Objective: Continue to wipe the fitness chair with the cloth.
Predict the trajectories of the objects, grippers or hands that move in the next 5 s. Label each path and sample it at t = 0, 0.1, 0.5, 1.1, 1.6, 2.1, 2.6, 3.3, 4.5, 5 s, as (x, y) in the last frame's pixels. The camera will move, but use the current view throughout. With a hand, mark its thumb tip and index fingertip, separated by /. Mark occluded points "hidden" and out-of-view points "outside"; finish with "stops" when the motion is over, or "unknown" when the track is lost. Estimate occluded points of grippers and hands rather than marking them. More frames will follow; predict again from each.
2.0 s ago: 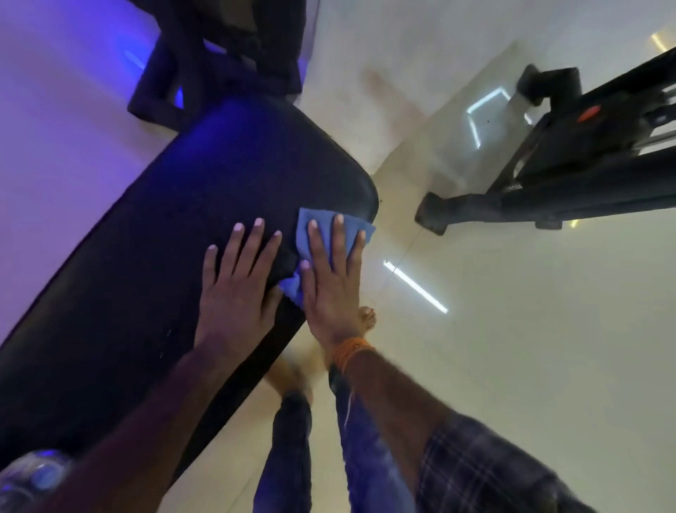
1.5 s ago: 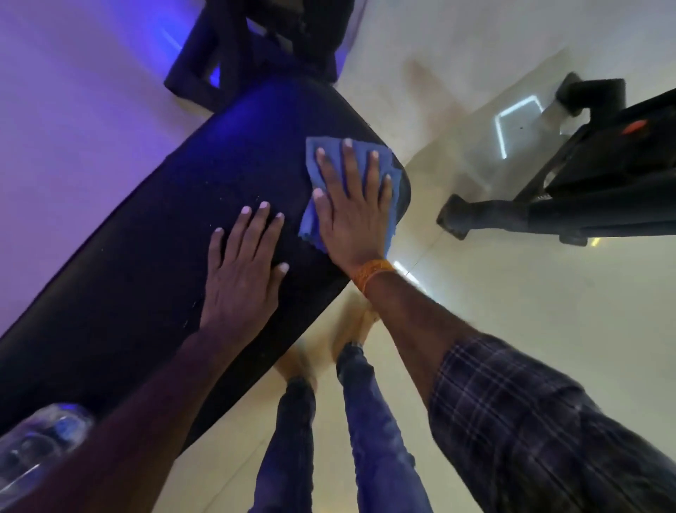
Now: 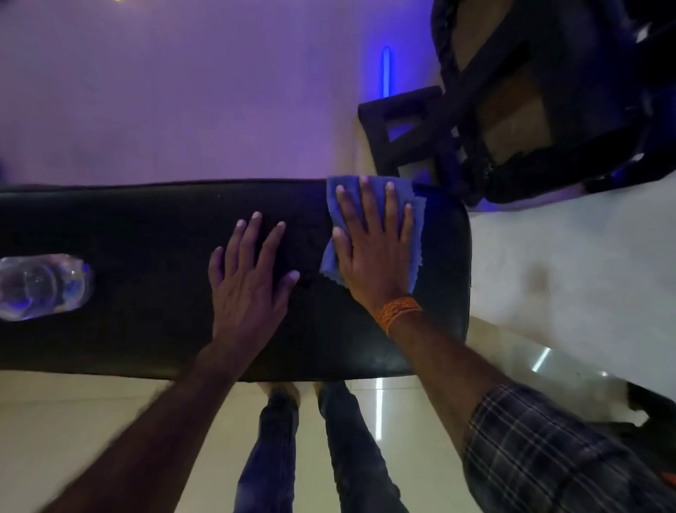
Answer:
blue cleaning cloth: (374, 228) (357, 231) (320, 221) (314, 228) (309, 242) (347, 305) (365, 319) (377, 341) (278, 351) (268, 326)
left hand: (291, 268)/(272, 225) (292, 267)/(272, 224) (262, 261)/(245, 221) (219, 265)/(202, 222) (229, 281)/(212, 239) (269, 321)/(257, 278) (279, 336)/(271, 297) (276, 354)/(265, 317) (209, 345)/(210, 308) (194, 330)/(189, 292)
right hand: (344, 225)/(352, 187) (321, 236)/(325, 196) (285, 231)/(283, 191) (289, 231)/(285, 193) (279, 249)/(279, 210) (322, 312)/(320, 275) (333, 314)/(347, 278) (350, 344)/(360, 308) (245, 356)/(261, 321) (241, 322)/(251, 285)

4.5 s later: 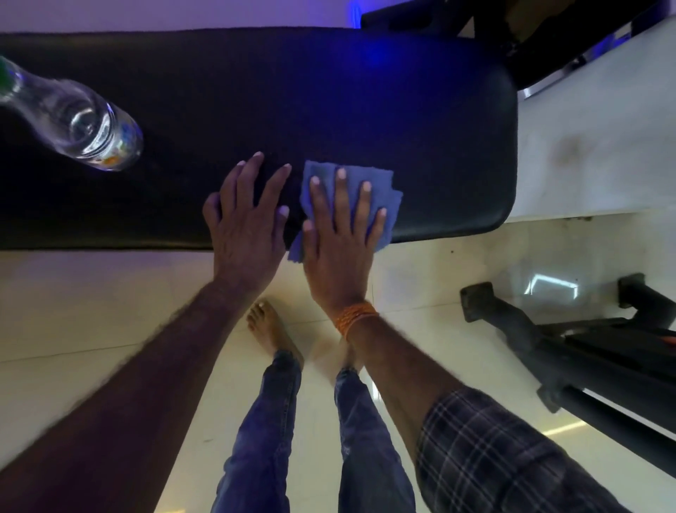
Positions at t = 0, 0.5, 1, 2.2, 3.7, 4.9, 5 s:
blue cleaning cloth: (346, 208) (335, 182) (342, 129) (267, 79) (292, 76) (258, 93) (234, 80)
left hand: (278, 203)/(273, 167) (259, 189)/(250, 149) (261, 179)/(239, 135) (228, 129)/(197, 101) (260, 141)/(227, 113) (243, 195)/(185, 164) (240, 195)/(180, 165)
right hand: (313, 216)/(326, 178) (306, 180)/(314, 139) (305, 125)/(322, 82) (246, 111)/(217, 69) (258, 88)/(248, 31) (232, 127)/(203, 90) (197, 98)/(175, 52)

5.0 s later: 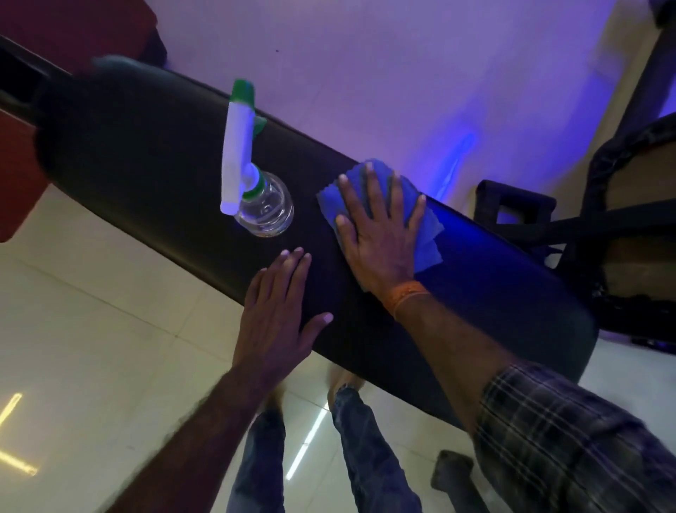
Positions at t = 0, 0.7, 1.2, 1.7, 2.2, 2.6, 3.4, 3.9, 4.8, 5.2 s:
blue cleaning cloth: (380, 219) (387, 285) (404, 327) (374, 341) (361, 325) (345, 272) (330, 307) (285, 294) (342, 267) (329, 301)
left hand: (331, 307)/(301, 255) (294, 315)/(281, 262) (320, 334)/(324, 285) (314, 343)/(323, 300) (276, 324)/(285, 283) (248, 300)/(256, 260) (244, 294)/(250, 258) (217, 286)/(233, 250) (268, 246)/(241, 185) (296, 191)/(277, 186)
right hand: (346, 216)/(351, 177) (353, 279)/(361, 242) (375, 310)/(400, 282) (333, 335)/(354, 303) (332, 317)/(350, 283) (317, 254)/(338, 222) (305, 289)/(330, 262) (241, 287)/(264, 256) (303, 246)/(337, 215) (307, 287)/(317, 249)

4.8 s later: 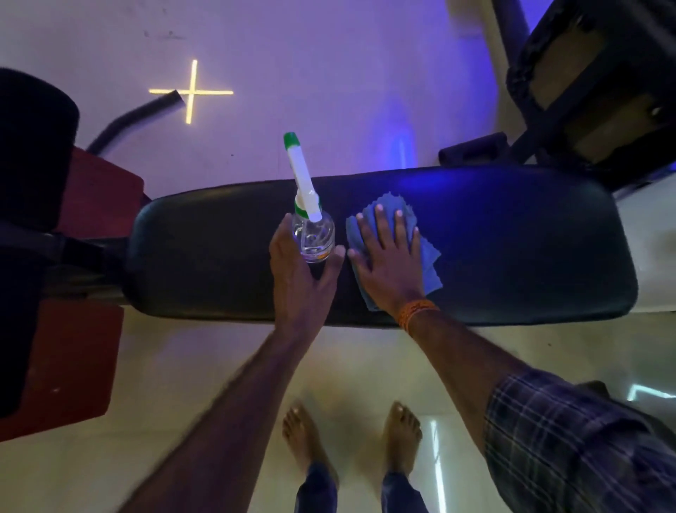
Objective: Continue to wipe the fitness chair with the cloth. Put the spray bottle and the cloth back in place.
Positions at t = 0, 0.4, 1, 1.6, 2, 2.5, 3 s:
blue cleaning cloth: (392, 249) (399, 279) outside hidden hidden hidden hidden
left hand: (339, 251)/(295, 223) (338, 200)/(323, 206) unknown
right hand: (355, 251)/(365, 215) (377, 278)/(366, 247) outside unknown

